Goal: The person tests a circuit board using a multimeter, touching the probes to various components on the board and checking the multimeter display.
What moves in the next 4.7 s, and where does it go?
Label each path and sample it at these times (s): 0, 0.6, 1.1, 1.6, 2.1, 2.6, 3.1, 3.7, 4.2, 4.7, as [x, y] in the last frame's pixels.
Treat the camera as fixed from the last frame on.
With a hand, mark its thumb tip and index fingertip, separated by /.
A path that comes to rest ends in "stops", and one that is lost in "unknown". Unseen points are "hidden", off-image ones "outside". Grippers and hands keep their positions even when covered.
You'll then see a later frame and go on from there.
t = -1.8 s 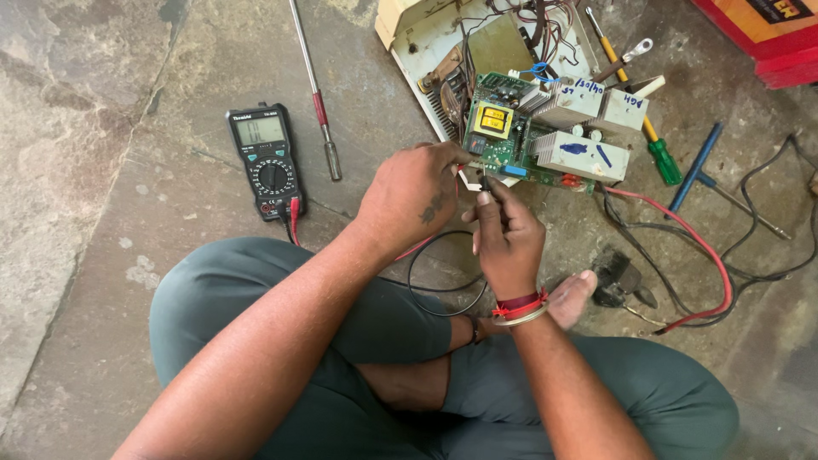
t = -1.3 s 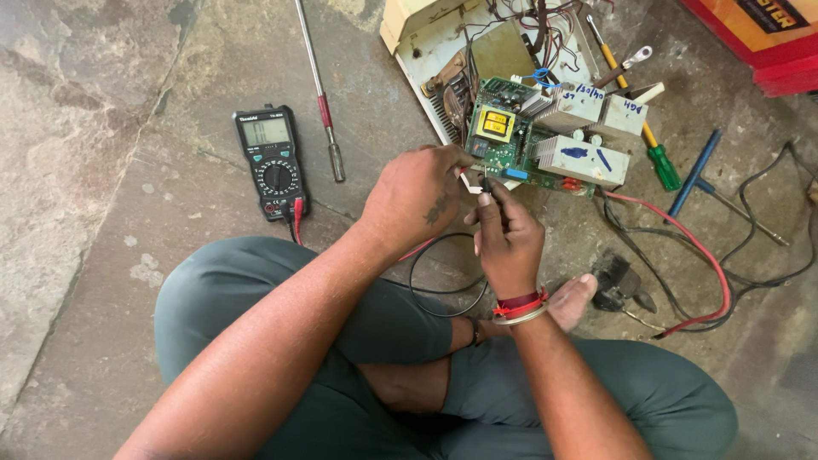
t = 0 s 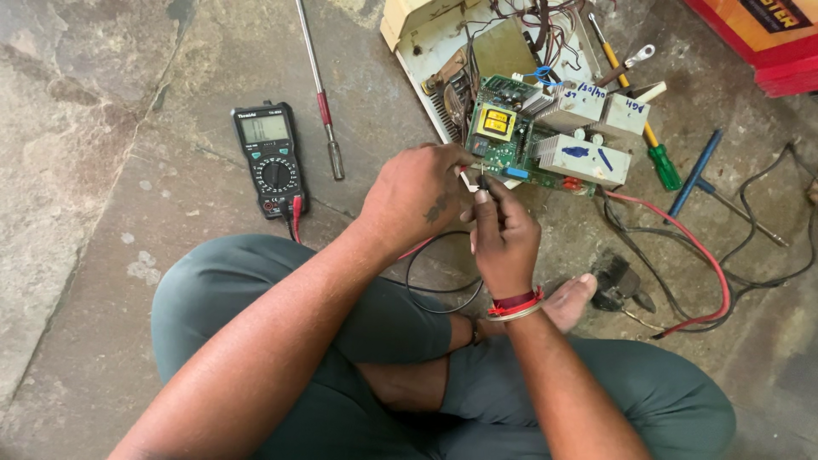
left hand: [457, 180]/[467, 163] [458, 183]/[466, 165] [460, 191]/[465, 167] [462, 198]/[466, 168] [461, 193]/[469, 167] [453, 176]/[469, 163] [458, 179]/[470, 162] stops

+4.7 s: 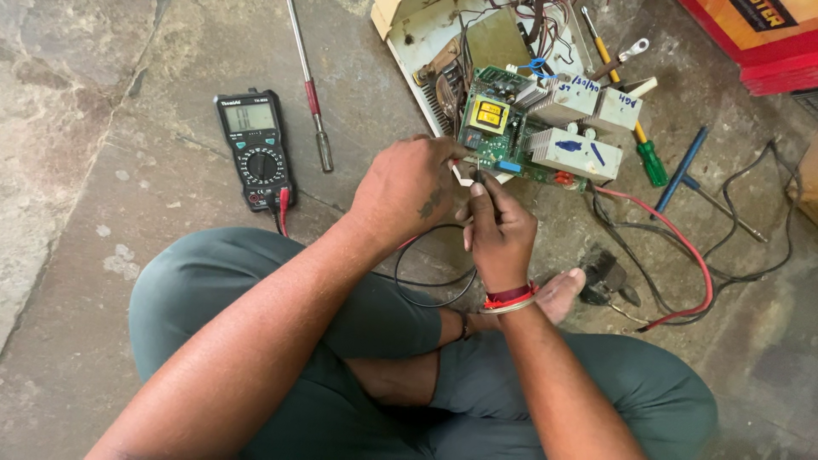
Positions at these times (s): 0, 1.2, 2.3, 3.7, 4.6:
left hand: [448, 174]/[458, 157] [441, 168]/[459, 155] [441, 169]/[462, 154] [453, 177]/[457, 152] [458, 192]/[452, 155]

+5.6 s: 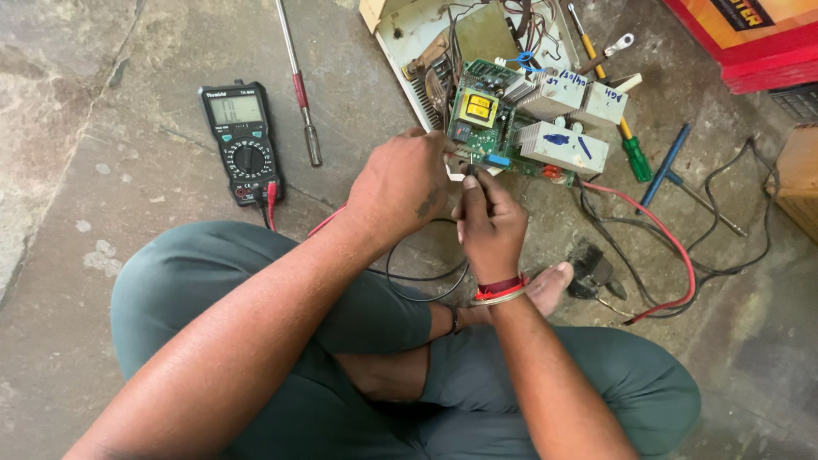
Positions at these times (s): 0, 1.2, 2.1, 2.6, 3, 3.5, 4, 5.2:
red multimeter probe: [449, 156] [454, 159] [455, 159] [456, 158] [457, 157] hidden hidden [448, 132]
black multimeter probe: [470, 171] [472, 170] [474, 170] [476, 168] [477, 168] [478, 169] [479, 167] [553, 166]
left hand: [447, 179]/[444, 154] [449, 175]/[443, 154] [454, 166]/[445, 152] [451, 178]/[445, 152] [453, 181]/[444, 154] [454, 179]/[446, 152] [452, 179]/[447, 150] [429, 151]/[453, 109]
right hand: [468, 183]/[462, 168] [470, 180]/[464, 167] [471, 181]/[466, 167] [473, 179]/[468, 166] [473, 180]/[464, 167] [474, 179]/[466, 164] [474, 179]/[464, 164] [547, 169]/[564, 152]

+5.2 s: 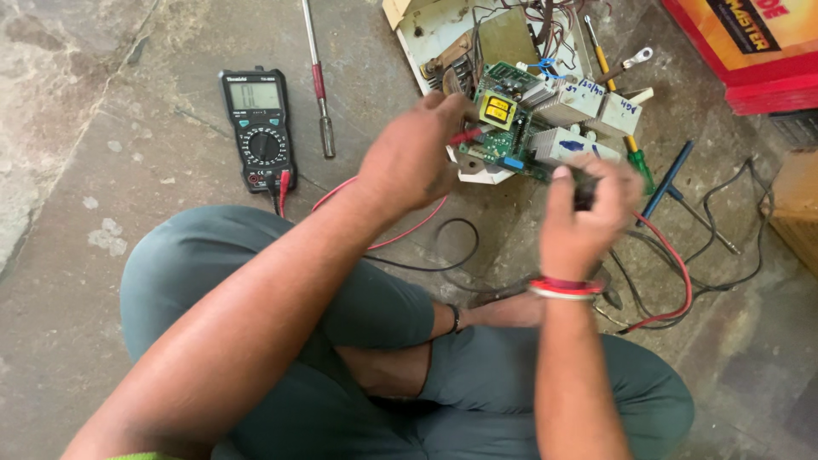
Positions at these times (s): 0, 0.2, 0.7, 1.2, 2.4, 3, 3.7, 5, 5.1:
green circuit board with heat sinks: [550, 128] [548, 126] [585, 157] [585, 213] [581, 248] [552, 253] [559, 228] [588, 275] [585, 279]
red multimeter probe: [463, 137] [463, 150] [464, 110] [444, 151] [415, 207] [438, 219] [453, 140] [507, 210] [496, 211]
black multimeter probe: [562, 174] [599, 190] [700, 227] [711, 255] [712, 328] hidden hidden hidden hidden
left hand: [443, 155]/[470, 114] [458, 168]/[457, 107] [499, 143]/[503, 81] [503, 178]/[496, 114] [481, 236]/[494, 148] [477, 214]/[504, 153] [474, 151]/[507, 85] [548, 201]/[548, 166] [536, 204]/[538, 167]
right hand: [556, 176]/[575, 160] [559, 179]/[609, 132] [642, 200]/[657, 181] [678, 230]/[657, 214] [668, 297]/[653, 252] [630, 229]/[598, 212] [637, 231]/[597, 217] [596, 262]/[573, 254] [585, 278]/[571, 251]

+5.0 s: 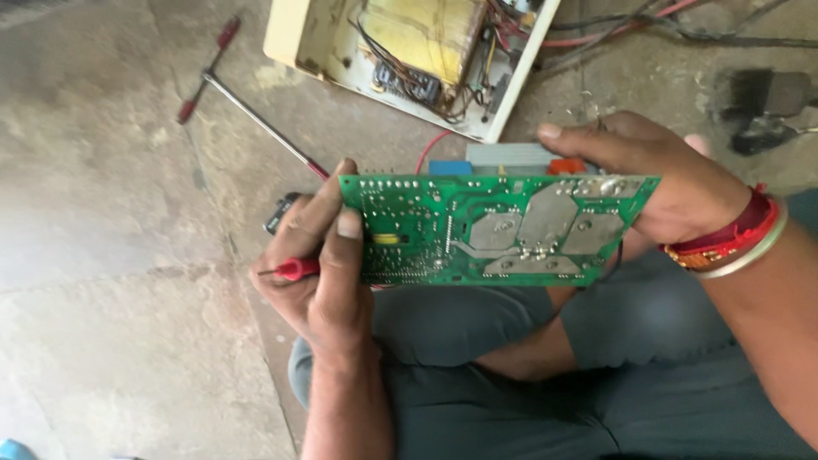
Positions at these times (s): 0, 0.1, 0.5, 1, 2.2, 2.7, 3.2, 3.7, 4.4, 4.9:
green circuit board with heat sinks: [492, 227] [485, 237] [479, 245] [477, 244] [503, 273] [507, 274] [492, 244] [490, 234] [491, 248] [491, 258]
red multimeter probe: [294, 270] [286, 276] [292, 291] [284, 293] [298, 369] [316, 345] [309, 327] [311, 300] [315, 307] [314, 310]
black multimeter probe: hidden hidden hidden hidden [593, 193] [576, 185] [612, 192] [605, 185] [581, 179] hidden
left hand: [351, 216]/[340, 173] [347, 224]/[337, 178] [354, 243]/[344, 195] [349, 242]/[342, 197] [371, 312]/[369, 274] [391, 312]/[384, 265] [379, 280]/[362, 252] [388, 267]/[358, 237] [368, 271]/[361, 237] [374, 270]/[363, 233]
right hand: [575, 154]/[557, 151] [569, 184]/[542, 157] [544, 182]/[516, 172] [520, 166]/[498, 190] [544, 185]/[527, 218] [531, 186]/[521, 223] [554, 174]/[522, 188] [553, 162]/[527, 180] [540, 170]/[523, 205] [530, 173]/[511, 194]

